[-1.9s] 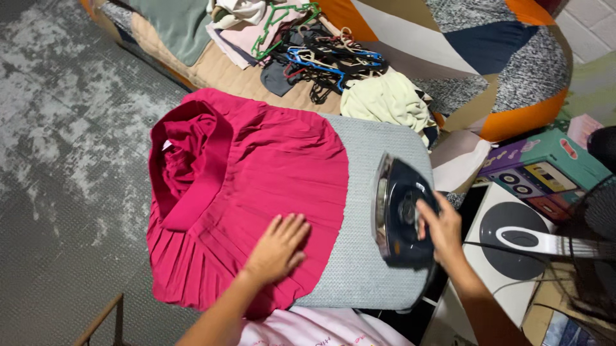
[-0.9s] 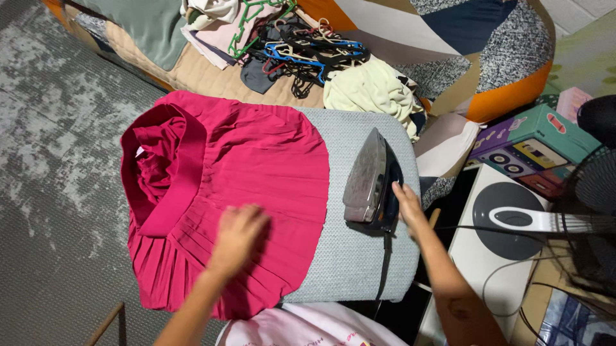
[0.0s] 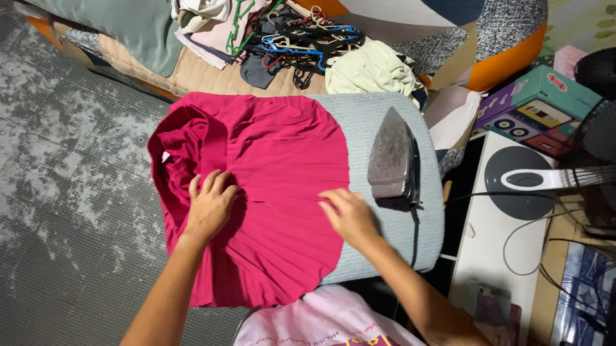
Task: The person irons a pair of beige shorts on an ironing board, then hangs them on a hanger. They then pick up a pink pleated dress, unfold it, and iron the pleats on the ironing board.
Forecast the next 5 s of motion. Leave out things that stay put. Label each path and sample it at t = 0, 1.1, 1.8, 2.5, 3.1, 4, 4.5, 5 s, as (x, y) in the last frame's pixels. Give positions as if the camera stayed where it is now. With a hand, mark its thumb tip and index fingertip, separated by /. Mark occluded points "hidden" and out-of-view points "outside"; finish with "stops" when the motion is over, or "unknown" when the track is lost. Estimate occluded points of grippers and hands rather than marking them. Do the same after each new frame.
dark blue clothes iron: (394, 163) (394, 163) (394, 163) (394, 163) (394, 163) (394, 163) (392, 161) (373, 199)
left hand: (233, 197)/(234, 188) (233, 191)/(230, 182) (256, 202)/(260, 188) (261, 200)/(258, 193) (281, 225)/(284, 198) (314, 234)/(305, 198) (304, 220)/(302, 198) (209, 200)/(187, 184)
right hand: (323, 207)/(324, 197) (299, 224)/(311, 203) (339, 213)/(348, 215) (350, 211)/(353, 212) (309, 232)/(324, 203) (375, 231)/(375, 228) (409, 173)/(413, 175) (382, 192)/(382, 176)

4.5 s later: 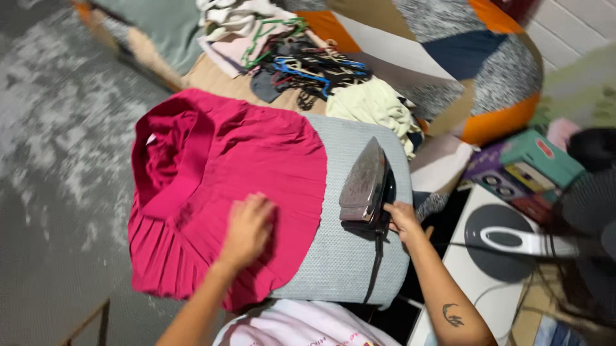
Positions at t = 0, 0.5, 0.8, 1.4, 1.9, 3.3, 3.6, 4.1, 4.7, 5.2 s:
dark blue clothes iron: (368, 190) (332, 217) (290, 249) (256, 220) (237, 214) (307, 187) (324, 203) (295, 205) (309, 240) (290, 227)
pink pleated skirt: (229, 195) (226, 194) (231, 191) (228, 189) (227, 189) (218, 189) (218, 189) (218, 189) (226, 189) (231, 191)
left hand: (267, 227)/(269, 204) (184, 191)/(167, 172) (191, 180)/(186, 179) (189, 170)/(178, 167) (186, 165)/(177, 162) (274, 268)/(277, 256) (275, 268)/(280, 255) (196, 184)/(180, 169) (194, 169)/(177, 160) (193, 170)/(184, 170)
right hand: (383, 206)/(387, 208) (343, 213)/(347, 198) (297, 246)/(301, 225) (268, 228)/(261, 200) (245, 221)/(234, 196) (323, 189)/(315, 172) (340, 202)/(333, 183) (310, 209)/(300, 186) (331, 246)/(322, 218) (299, 238)/(299, 209)

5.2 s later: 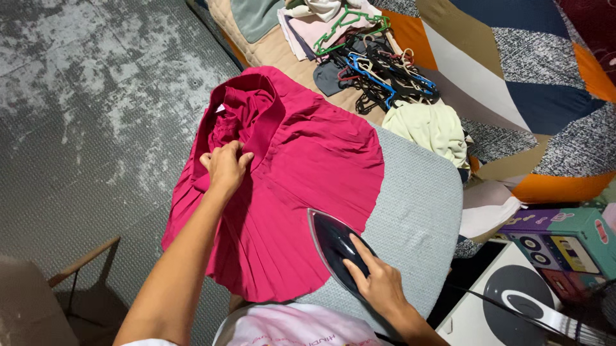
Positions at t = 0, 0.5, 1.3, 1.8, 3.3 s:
dark blue clothes iron: (344, 252) (325, 238) (376, 257) (382, 248) (387, 277)
left hand: (252, 155)/(242, 152) (249, 147)/(243, 147) (251, 148)/(241, 138) (302, 270)/(306, 262) (302, 277)/(309, 266)
right hand: (346, 263)/(354, 234) (329, 252)/(332, 223) (384, 272)/(384, 244) (391, 263)/(388, 235) (398, 282)/(400, 252)

